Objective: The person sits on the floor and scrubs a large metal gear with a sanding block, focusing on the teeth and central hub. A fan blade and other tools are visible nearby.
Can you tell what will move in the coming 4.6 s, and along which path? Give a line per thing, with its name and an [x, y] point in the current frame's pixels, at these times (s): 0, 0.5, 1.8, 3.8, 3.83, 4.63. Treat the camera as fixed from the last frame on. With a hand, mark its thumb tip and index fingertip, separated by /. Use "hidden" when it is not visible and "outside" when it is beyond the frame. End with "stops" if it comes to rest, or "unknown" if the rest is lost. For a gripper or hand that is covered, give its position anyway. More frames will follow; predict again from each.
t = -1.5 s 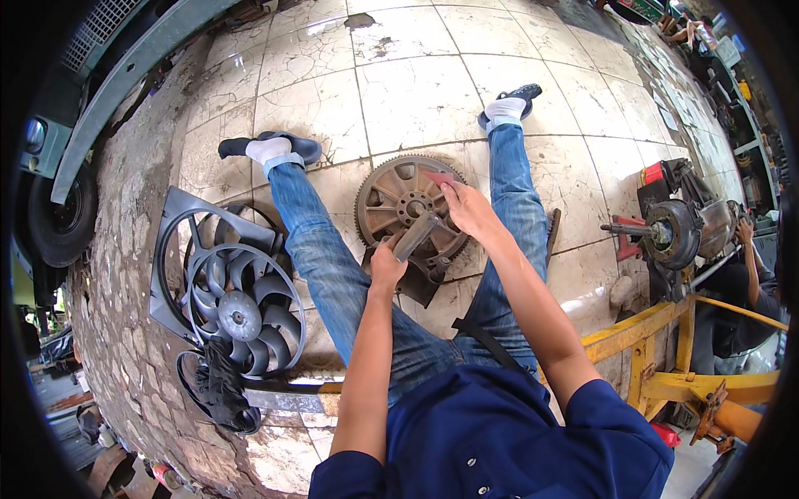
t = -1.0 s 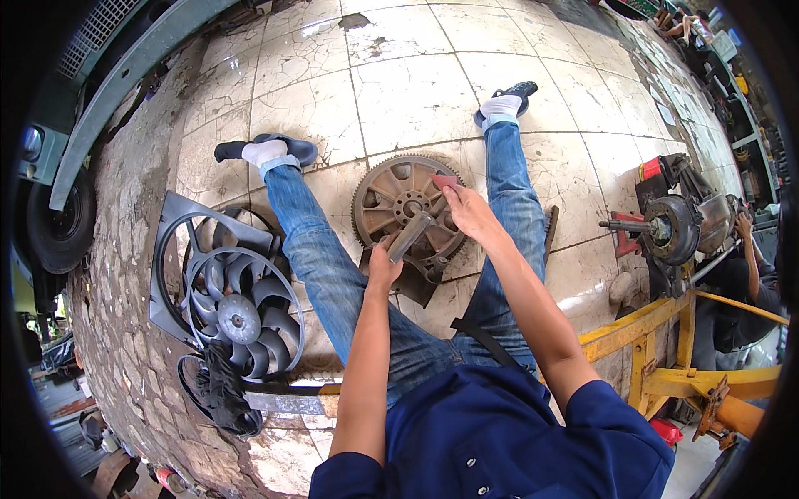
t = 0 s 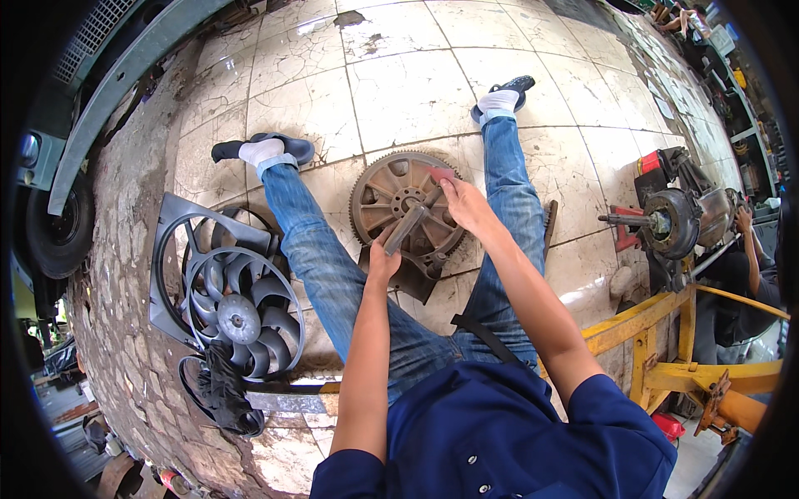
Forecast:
red sandpaper sheet: [441, 175] [439, 174] [438, 181] [441, 186] [438, 185] [453, 195]
metal bracket with shaft: [408, 225] [406, 225] [410, 230] [424, 228] [423, 226] [419, 218]
left hand: [395, 244]/[396, 220] [399, 238]/[398, 223] [415, 262]/[392, 218] [434, 233]/[424, 209] [434, 234]/[423, 210] [422, 229]/[418, 204]
right hand: [442, 181]/[439, 181] [445, 182]/[442, 183] [442, 186]/[442, 185] [443, 188]/[435, 182] [443, 190]/[433, 184] [454, 199]/[446, 194]

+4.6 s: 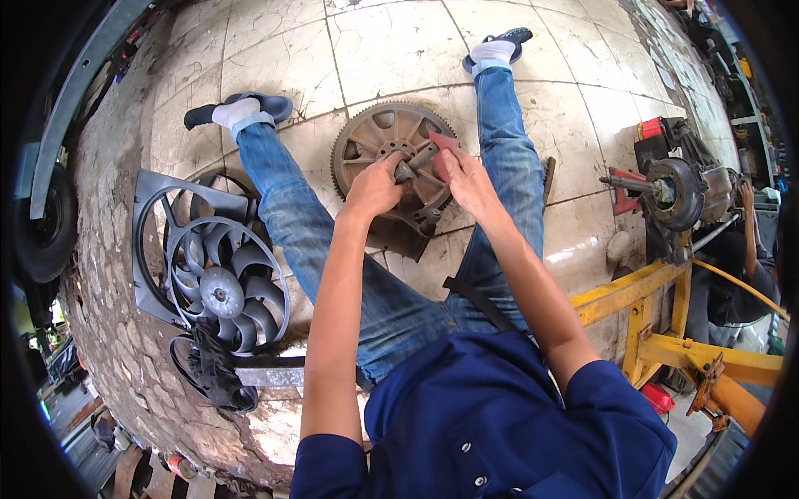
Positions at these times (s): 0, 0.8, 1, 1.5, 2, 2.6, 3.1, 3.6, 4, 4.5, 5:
red sandpaper sheet: [443, 146] [443, 150] [441, 148] [437, 141] [428, 139] [419, 139] [419, 132] [430, 133] [430, 132] [439, 135] [427, 135]
right hand: [444, 150]/[435, 145] [446, 159]/[438, 147] [444, 156]/[436, 146] [438, 151]/[430, 144] [435, 146]/[424, 141] [424, 149]/[414, 144] [408, 154]/[409, 136] [415, 154]/[414, 136] [417, 161]/[414, 143] [427, 161]/[422, 142] [436, 159]/[431, 137]

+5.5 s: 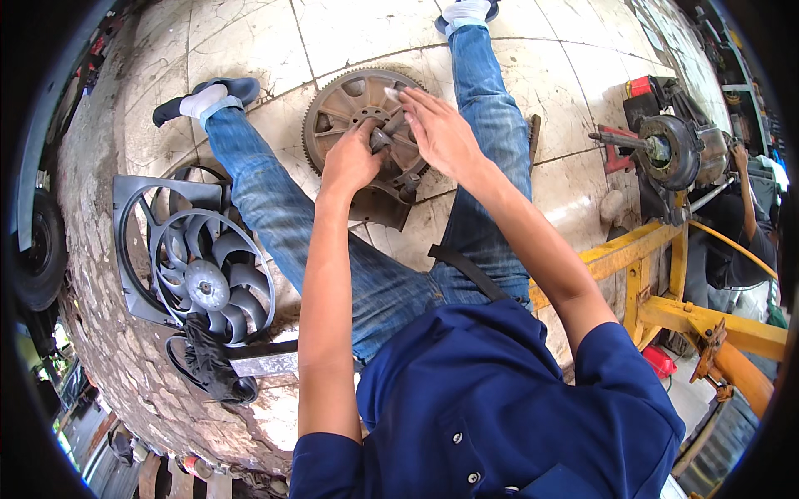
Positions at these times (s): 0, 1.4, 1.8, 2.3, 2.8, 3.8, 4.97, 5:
red sandpaper sheet: [395, 95] [403, 100] [409, 95] [402, 91] [410, 96] [403, 94] [421, 102] [420, 101]
right hand: [407, 119]/[402, 98] [409, 107]/[395, 98] [413, 105]/[406, 104] [402, 98]/[397, 97] [415, 102]/[409, 106] [411, 95]/[411, 106] [422, 112]/[421, 114] [422, 112]/[420, 112]

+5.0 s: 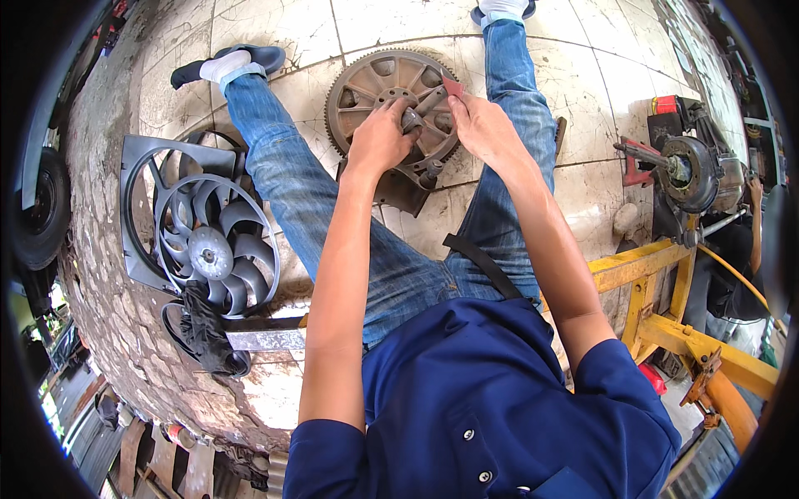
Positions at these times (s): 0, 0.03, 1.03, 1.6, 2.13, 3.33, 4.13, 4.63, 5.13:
red sandpaper sheet: [452, 89] [451, 87] [430, 78] [433, 79] [442, 85] [443, 77] [451, 91] [451, 85] [456, 73]
right hand: [453, 99]/[451, 100] [453, 98]/[450, 99] [439, 88]/[427, 74] [440, 89]/[424, 74] [444, 89]/[441, 96] [447, 79]/[446, 87] [459, 78]/[456, 82] [451, 74]/[455, 88] [458, 62]/[457, 83]

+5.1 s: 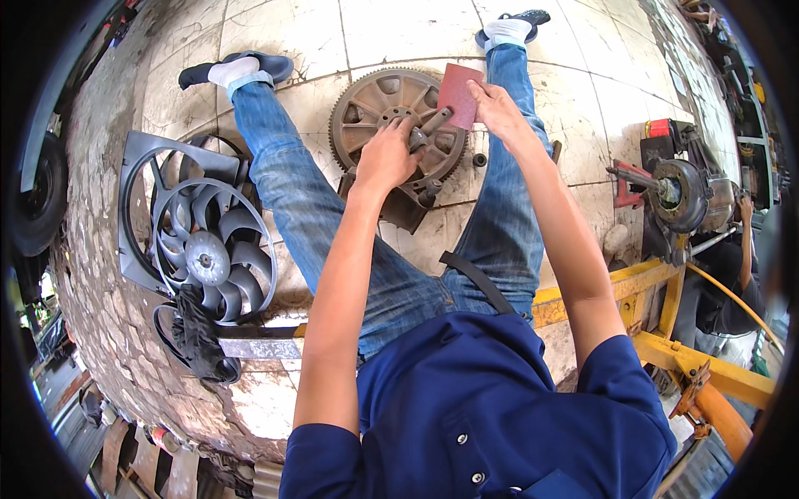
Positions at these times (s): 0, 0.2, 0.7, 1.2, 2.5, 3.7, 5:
red sandpaper sheet: [458, 96] [447, 104] [444, 101] [433, 97] [443, 104] [451, 118] [445, 113]
right hand: [462, 86]/[459, 106] [452, 90]/[456, 106] [448, 95]/[455, 112] [443, 92]/[453, 110] [446, 115]/[441, 101] [457, 122]/[450, 123] [457, 132]/[446, 116]

